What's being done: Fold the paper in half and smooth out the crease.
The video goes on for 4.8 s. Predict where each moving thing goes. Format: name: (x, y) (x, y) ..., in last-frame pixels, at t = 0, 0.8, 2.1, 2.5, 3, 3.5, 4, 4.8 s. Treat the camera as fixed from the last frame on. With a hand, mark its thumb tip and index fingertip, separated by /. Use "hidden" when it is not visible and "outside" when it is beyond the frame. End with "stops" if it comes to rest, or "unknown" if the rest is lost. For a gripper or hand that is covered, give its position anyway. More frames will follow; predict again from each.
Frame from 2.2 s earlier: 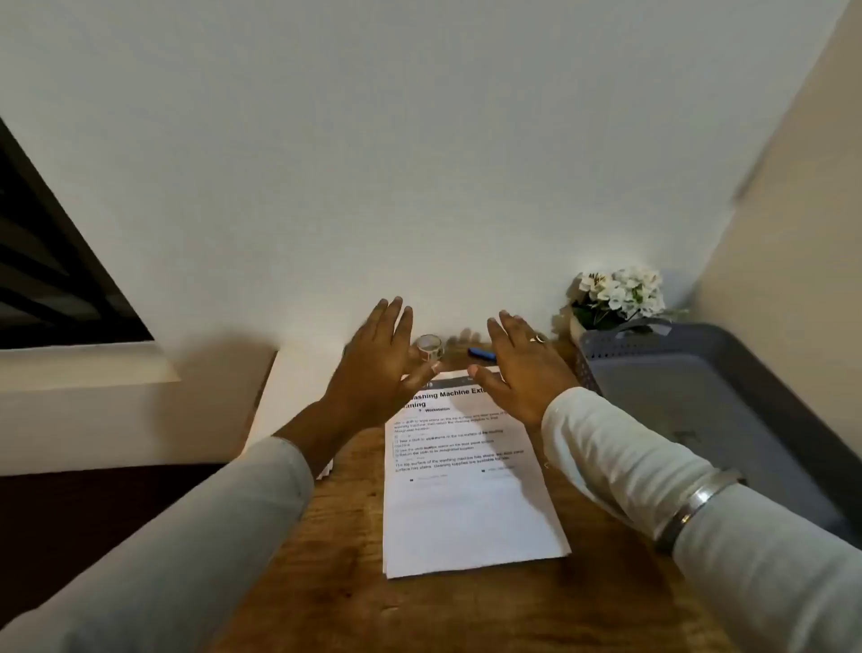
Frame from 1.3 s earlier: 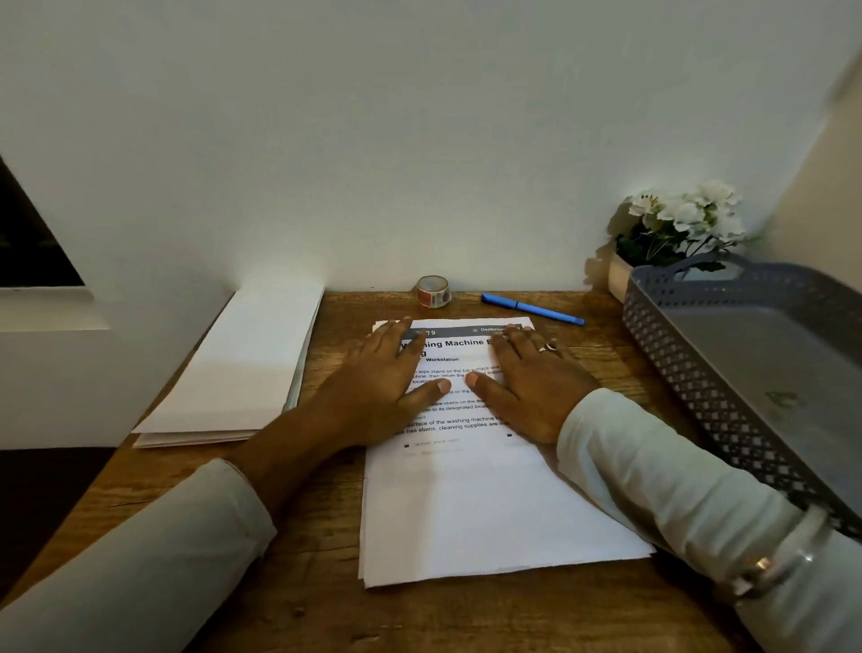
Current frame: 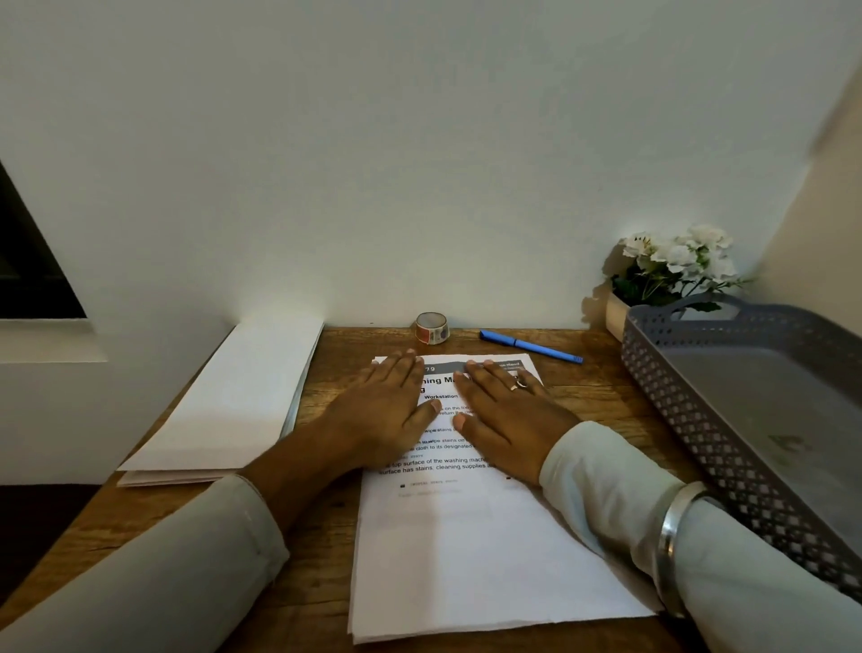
left hand: (438, 402)/(424, 357) (432, 401)/(398, 349) (408, 359)/(408, 341) (422, 363)/(427, 373) (440, 422)/(437, 379) (433, 425)/(387, 378) (421, 420)/(398, 371) (420, 419)/(383, 369)
right hand: (455, 415)/(455, 369) (485, 392)/(500, 347) (509, 370)/(549, 293) (500, 394)/(518, 388) (460, 418)/(459, 401) (511, 401)/(525, 400) (509, 400)/(524, 401) (483, 421)/(501, 373)

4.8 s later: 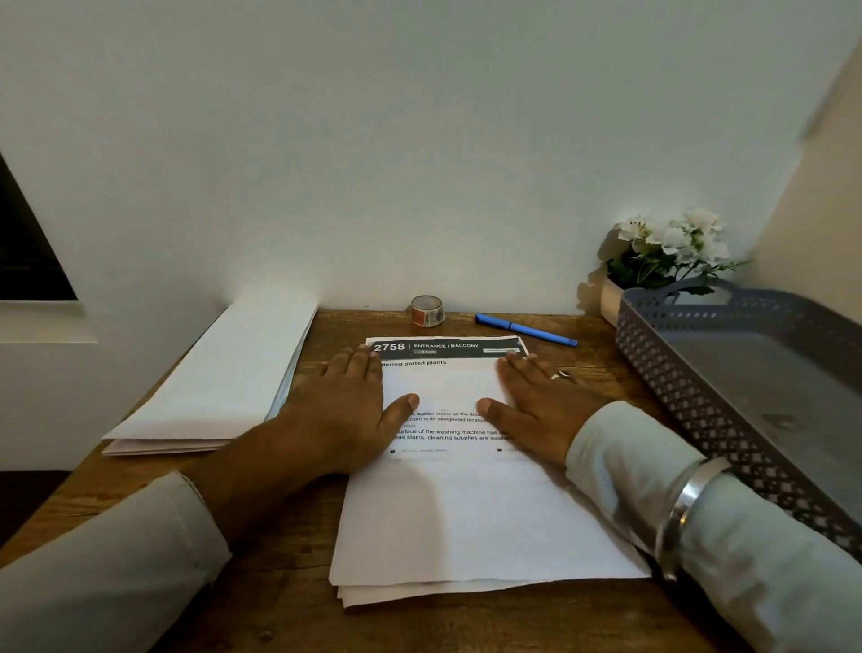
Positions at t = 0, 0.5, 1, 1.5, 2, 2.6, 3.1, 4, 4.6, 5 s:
white printed paper sheet: (469, 469) (473, 471) (447, 432) (472, 436) (433, 456) (437, 452) (453, 444) (455, 443) (459, 440) (449, 401)
left hand: (415, 395)/(378, 348) (425, 401)/(418, 350) (401, 329)/(397, 324) (440, 416)/(425, 414) (430, 407)/(429, 357) (431, 409)/(428, 359) (431, 419)/(421, 362) (414, 412)/(390, 365) (414, 424)/(395, 383) (393, 366)/(392, 353)
right hand: (479, 398)/(497, 354) (487, 398)/(499, 358) (509, 361)/(508, 317) (508, 399)/(507, 382) (434, 424)/(428, 379) (446, 414)/(441, 368) (466, 399)/(465, 357) (483, 389)/(497, 352) (477, 404)/(484, 352) (512, 359)/(506, 340)

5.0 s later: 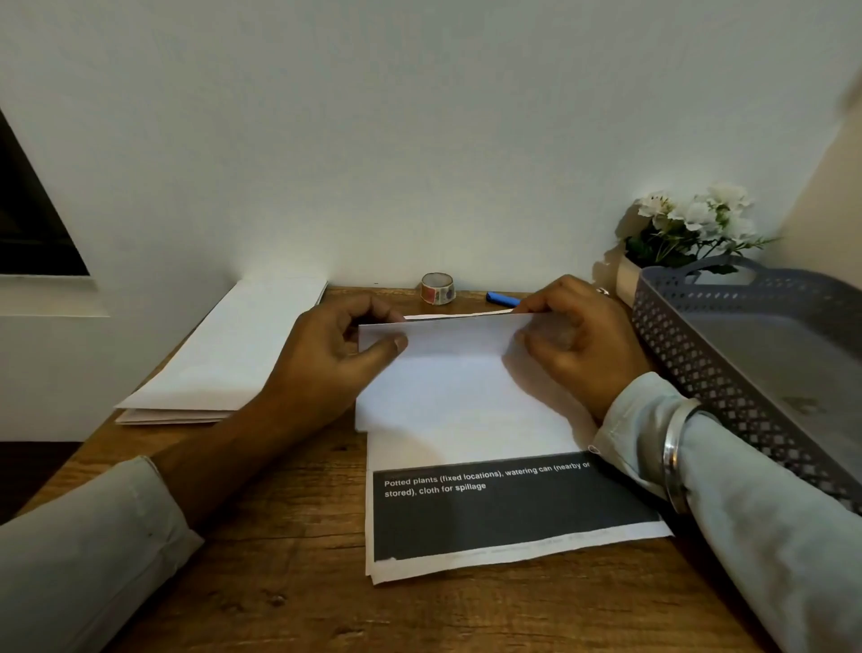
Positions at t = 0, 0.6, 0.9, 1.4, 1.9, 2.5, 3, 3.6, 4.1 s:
white printed paper sheet: (461, 377) (454, 381) (442, 379) (469, 375) (426, 383) (425, 381) (447, 377) (448, 378) (437, 378)
left hand: (404, 341)/(403, 327) (434, 390)/(439, 352) (427, 392)/(426, 340) (458, 384)/(451, 336) (419, 409)/(397, 347) (422, 407)/(397, 349) (425, 407)/(399, 350) (425, 392)/(410, 340) (427, 392)/(409, 339)
right hand: (526, 337)/(520, 317) (479, 373)/(477, 347) (465, 377)/(463, 338) (485, 366)/(487, 329) (441, 395)/(440, 348) (439, 389)/(444, 343) (482, 364)/(492, 326) (480, 366)/(493, 327) (462, 379)/(465, 333)

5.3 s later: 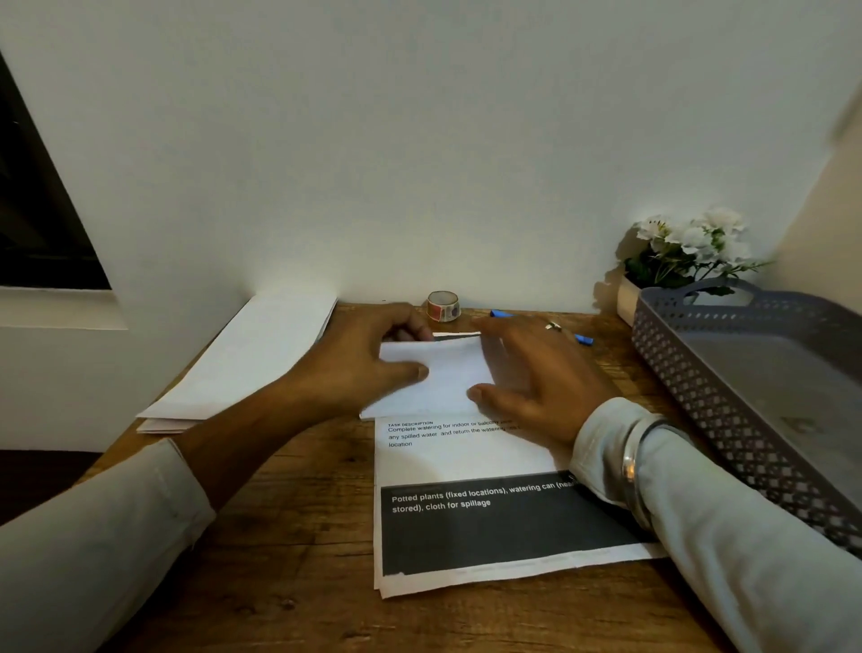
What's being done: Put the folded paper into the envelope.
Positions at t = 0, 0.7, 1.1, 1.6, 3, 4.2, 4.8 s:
white printed paper sheet: (442, 378) (473, 376) (478, 393) (465, 417) (470, 423) (477, 395) (491, 401)
white envelope: (249, 354) (249, 354) (249, 354) (249, 354) (258, 350) (308, 333) (316, 336)
left hand: (429, 362)/(429, 336) (419, 329)/(418, 321) (394, 293)/(413, 317) (411, 322)/(422, 329) (246, 424)/(273, 394) (378, 379)/(390, 342) (388, 379)/(395, 340)
right hand: (478, 382)/(476, 327) (475, 359)/(470, 366) (472, 378)/(464, 382) (462, 395)/(458, 404) (472, 391)/(454, 378) (489, 372)/(476, 352) (488, 370)/(484, 352)

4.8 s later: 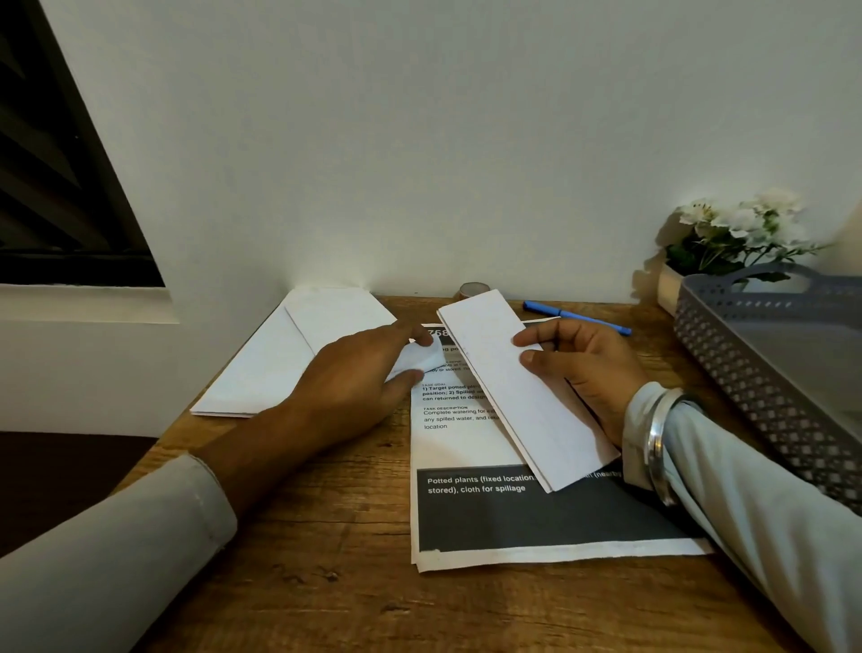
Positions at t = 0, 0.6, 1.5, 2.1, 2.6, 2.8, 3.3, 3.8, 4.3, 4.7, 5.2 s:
white printed paper sheet: (525, 390) (523, 393) (530, 390) (546, 392) (558, 388) (555, 391) (536, 409) (530, 415) (527, 415) (519, 398) (530, 402)
white envelope: (353, 326) (353, 326) (350, 322) (339, 326) (338, 333) (345, 329) (346, 333) (360, 335) (368, 335) (370, 334) (365, 341)
left hand: (422, 368)/(429, 330) (415, 359)/(429, 331) (400, 354)/(413, 346) (441, 344)/(433, 343) (427, 359)/(442, 341) (431, 364)/(441, 330) (432, 376)/(441, 329) (433, 377)/(455, 335) (444, 380)/(463, 346) (441, 386)/(457, 355) (460, 393)/(464, 366)
right hand: (523, 359)/(518, 342) (521, 363)/(514, 344) (527, 355)/(523, 341) (540, 360)/(532, 341) (551, 360)/(540, 340) (545, 362)/(534, 343) (526, 376)/(514, 355) (520, 386)/(501, 371) (515, 387)/(492, 355) (526, 381)/(515, 354) (521, 372)/(519, 376)

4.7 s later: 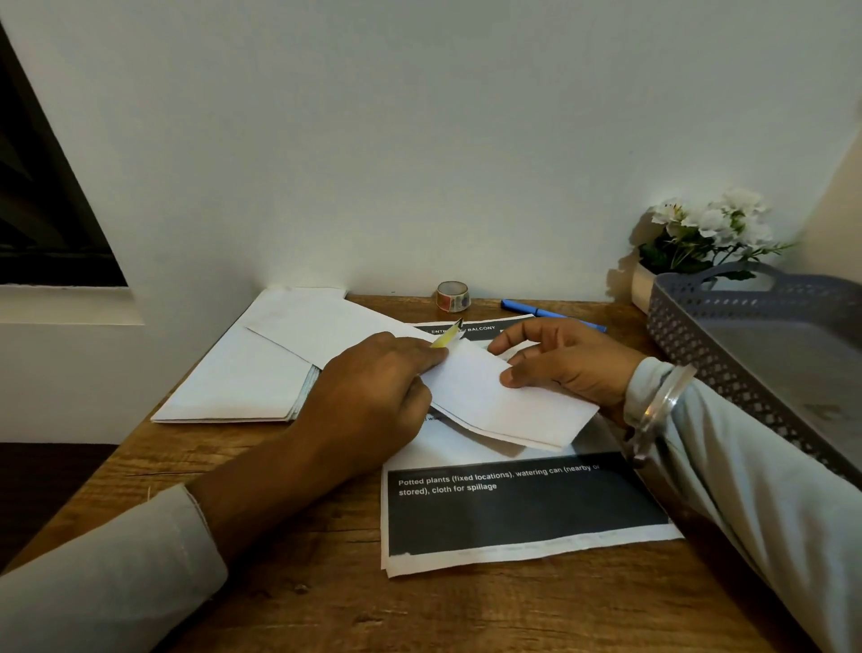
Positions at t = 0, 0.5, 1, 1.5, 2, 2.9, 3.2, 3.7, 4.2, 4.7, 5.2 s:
white printed paper sheet: (496, 397) (507, 400) (492, 398) (482, 391) (466, 378) hidden hidden hidden hidden hidden hidden
white envelope: (342, 334) (337, 341) (362, 332) (370, 334) (372, 332) (385, 337) (388, 338) (393, 338) (406, 335) (405, 335) (401, 326)
left hand: (417, 386)/(433, 354) (436, 393)/(441, 366) (433, 376)/(455, 344) (435, 398)/(455, 369) (441, 393)/(463, 360) (446, 394)/(472, 352) (451, 399)/(473, 355) (460, 417)/(479, 353) (450, 401)/(468, 340) (447, 396)/(467, 344) (441, 365)/(464, 321)
right hand: (502, 380)/(491, 353) (497, 370)/(496, 375) (491, 366)/(494, 360) (486, 370)/(492, 354) (483, 365)/(491, 345) (475, 368)/(469, 342) (473, 374)/(471, 340) (474, 389)/(467, 340) (479, 373)/(480, 332) (475, 364)/(485, 320) (481, 332)/(486, 303)

